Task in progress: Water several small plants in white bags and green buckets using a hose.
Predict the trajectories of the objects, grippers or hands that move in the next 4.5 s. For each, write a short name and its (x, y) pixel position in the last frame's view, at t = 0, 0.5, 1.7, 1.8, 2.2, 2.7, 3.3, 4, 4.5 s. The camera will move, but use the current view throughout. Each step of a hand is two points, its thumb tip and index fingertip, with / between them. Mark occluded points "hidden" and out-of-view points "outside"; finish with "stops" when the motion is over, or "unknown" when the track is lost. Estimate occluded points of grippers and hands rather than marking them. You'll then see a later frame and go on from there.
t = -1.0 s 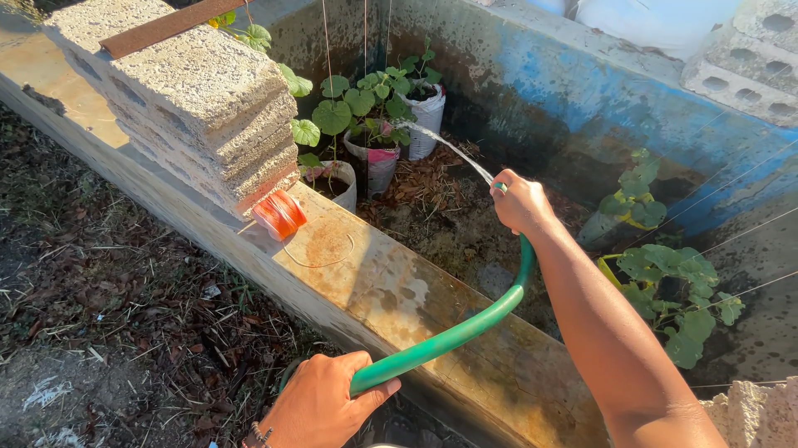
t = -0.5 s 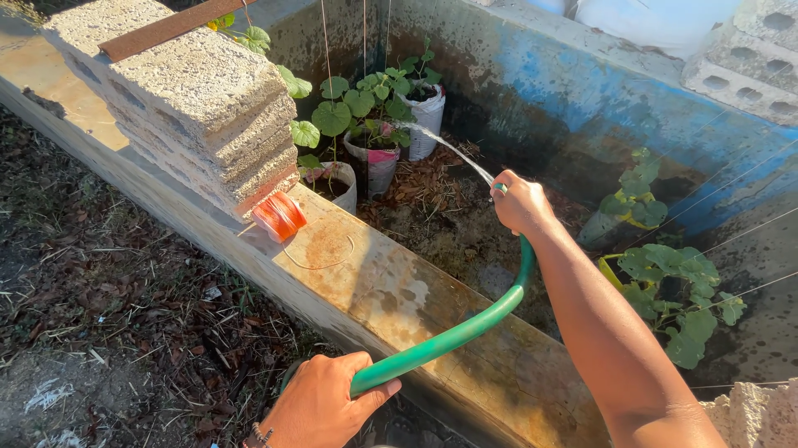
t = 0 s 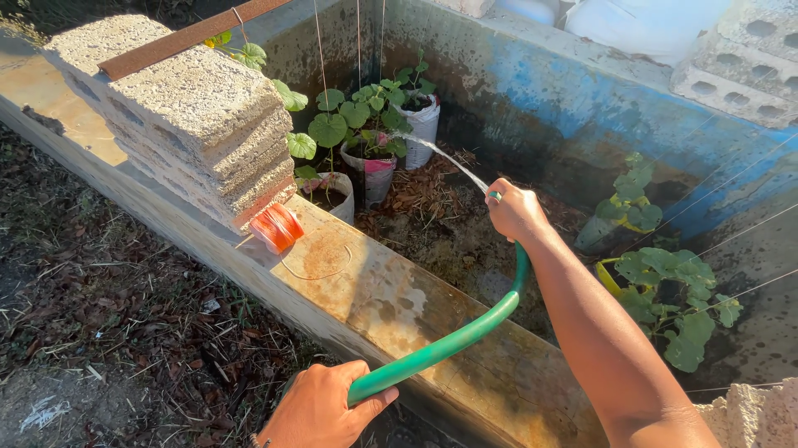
green garden hose: (461, 339) (462, 338) (462, 338) (462, 338) (463, 338) (463, 339) (443, 351) (435, 332) (433, 322)
left hand: (391, 393)/(349, 405) (392, 394)/(350, 403) (391, 394)/(349, 404) (391, 393)/(347, 404) (392, 394)/(352, 404) (392, 396)/(351, 405) (369, 415)/(342, 416) (365, 405)/(340, 405) (373, 387)/(345, 392)
right hand: (490, 199)/(488, 199) (491, 201)/(489, 200) (491, 200)/(489, 200) (491, 200)/(489, 199) (492, 199)/(491, 197) (492, 201)/(490, 199) (435, 227)/(432, 223) (412, 219)/(410, 217) (412, 213)/(409, 210)

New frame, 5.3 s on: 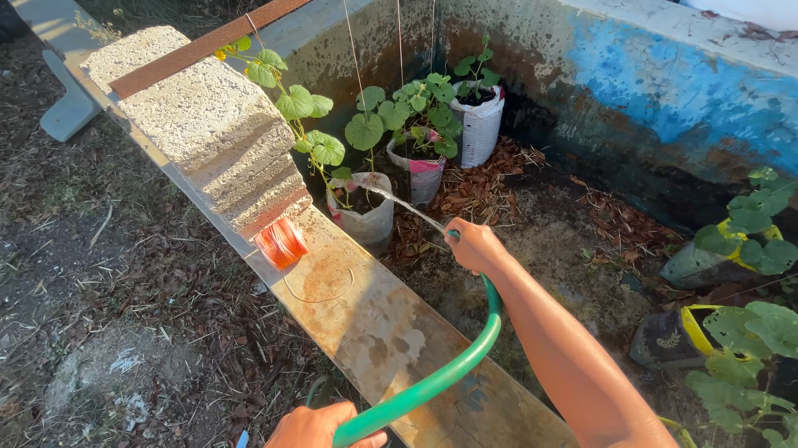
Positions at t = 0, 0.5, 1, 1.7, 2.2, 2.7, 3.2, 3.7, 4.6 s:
left hand: (378, 438)/(348, 443) (381, 444)/(352, 445) outside outside outside outside outside outside outside
right hand: (447, 237)/(447, 234) (456, 238)/(454, 236) (460, 240)/(457, 237) (457, 241)/(455, 238) (457, 241)/(455, 237) (456, 241)/(456, 238) (457, 241)/(456, 238) (456, 241)/(454, 236) (473, 242)/(470, 236)

